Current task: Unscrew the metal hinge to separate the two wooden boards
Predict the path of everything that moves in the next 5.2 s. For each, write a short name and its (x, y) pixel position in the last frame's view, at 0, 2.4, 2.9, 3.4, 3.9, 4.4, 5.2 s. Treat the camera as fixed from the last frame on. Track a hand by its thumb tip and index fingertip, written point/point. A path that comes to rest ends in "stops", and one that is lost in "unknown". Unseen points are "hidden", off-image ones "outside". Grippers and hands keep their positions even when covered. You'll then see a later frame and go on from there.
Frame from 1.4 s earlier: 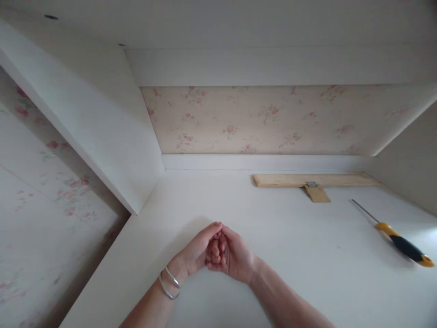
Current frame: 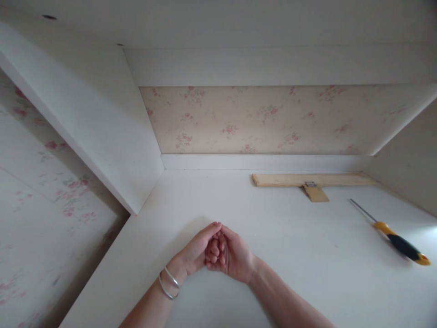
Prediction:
yellow and black screwdriver: (392, 235) outside (335, 244) (260, 210) (250, 203) (245, 211) (250, 211)
two wooden boards joined by a metal hinge: (311, 182) (265, 232) (247, 231) (245, 227) stops
left hand: (219, 224)/(223, 251) (208, 248)/(204, 218) (199, 245)/(198, 219) (231, 249)/(228, 244) (242, 238)/(239, 244) stops
right hand: (219, 225)/(219, 253) outside (365, 234)/(354, 224) (266, 196)/(264, 185) (254, 189)/(252, 181) (248, 206)/(245, 183) (252, 197)/(251, 183)

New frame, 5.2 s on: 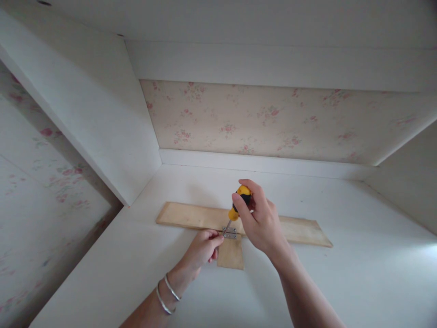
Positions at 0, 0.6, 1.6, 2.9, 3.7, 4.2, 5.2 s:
yellow and black screwdriver: (235, 211) (237, 215) (233, 215) (230, 219) (222, 215) (223, 219) (223, 222)
left hand: (225, 237)/(224, 242) (225, 237)/(225, 242) (224, 239)/(224, 245) (222, 239)/(224, 245) (221, 243)/(219, 249) stops
right hand: (237, 198)/(239, 184) (241, 201)/(237, 186) (233, 212)/(232, 192) (232, 203)/(235, 195) (221, 207)/(217, 194) (218, 211)/(219, 201) (222, 225)/(222, 203)

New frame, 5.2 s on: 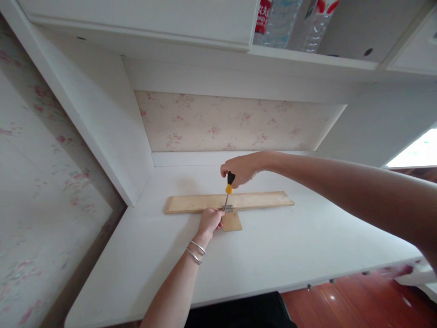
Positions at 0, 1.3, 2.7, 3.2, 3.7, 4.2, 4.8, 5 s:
right hand: (230, 187)/(225, 178) (222, 180)/(226, 175) (225, 180)/(222, 173) (227, 179)/(222, 174) (225, 176)/(226, 173) (223, 180)/(221, 171) (229, 178)/(224, 172) (230, 177)/(224, 171)

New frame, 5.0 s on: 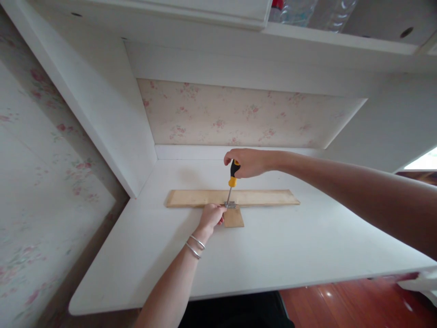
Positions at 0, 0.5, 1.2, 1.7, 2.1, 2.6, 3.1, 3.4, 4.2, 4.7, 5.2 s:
yellow and black screwdriver: (233, 180) (235, 181) (237, 181) (237, 180) (237, 180) (239, 181) (242, 180) (244, 181) (264, 185) (250, 201) (234, 197)
right hand: (234, 173)/(228, 167) (236, 174)/(232, 169) (238, 179)/(232, 169) (239, 175)/(237, 170) (240, 176)/(236, 170) (243, 176)/(239, 171) (253, 175)/(243, 173) (259, 175)/(246, 175) (274, 194)/(272, 190) (245, 208)/(247, 211) (235, 204)/(237, 206)

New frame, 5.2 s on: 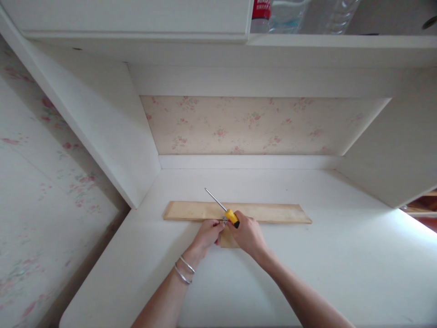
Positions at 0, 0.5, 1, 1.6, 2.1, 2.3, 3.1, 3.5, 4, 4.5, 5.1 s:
yellow and black screwdriver: (230, 214) (254, 213) (258, 217) (257, 218) (258, 217) (259, 215) (254, 212) (255, 207) (262, 195) (244, 191) (246, 191)
small metal screw: hidden hidden hidden hidden hidden (178, 188) (168, 188) stops
left hand: (226, 224)/(224, 232) (221, 223)/(222, 226) (236, 228)/(238, 229) (237, 231)/(240, 231) (207, 208)/(206, 211) (182, 193)/(181, 195) (174, 189)/(171, 192) (221, 230)/(217, 228) (228, 221)/(226, 229) stops
right hand: (231, 222)/(233, 224) (241, 221)/(246, 224) (246, 222)/(252, 229) (244, 224)/(251, 230) (248, 221)/(251, 226) (249, 220)/(253, 226) (251, 225)/(248, 217) (264, 215)/(268, 207) (268, 182)/(273, 175) (243, 180)/(247, 172) (245, 179)/(248, 169)

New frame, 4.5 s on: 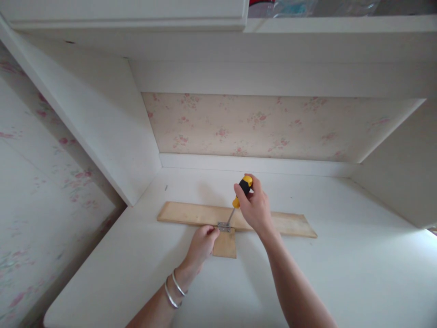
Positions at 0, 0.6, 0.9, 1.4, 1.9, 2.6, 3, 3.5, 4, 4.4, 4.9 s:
yellow and black screwdriver: (238, 199) (240, 199) (238, 199) (235, 202) (233, 203) (232, 203) (232, 204) (233, 207) (234, 201) (229, 204) (228, 203)
left hand: (220, 229)/(219, 238) (221, 230)/(220, 238) (220, 230)/(220, 238) (220, 231)/(220, 237) (220, 231)/(220, 239) (219, 233)/(219, 239) (219, 232)/(219, 239) (219, 233)/(220, 240) (217, 235)/(217, 244) stops
right hand: (238, 187)/(244, 177) (240, 185)/(246, 174) (238, 187)/(244, 175) (231, 194)/(235, 178) (229, 195)/(236, 176) (229, 197)/(236, 178) (231, 197)/(236, 177) (229, 195)/(236, 182) (233, 177)/(245, 186) (223, 178)/(245, 189) (224, 202)/(232, 189)

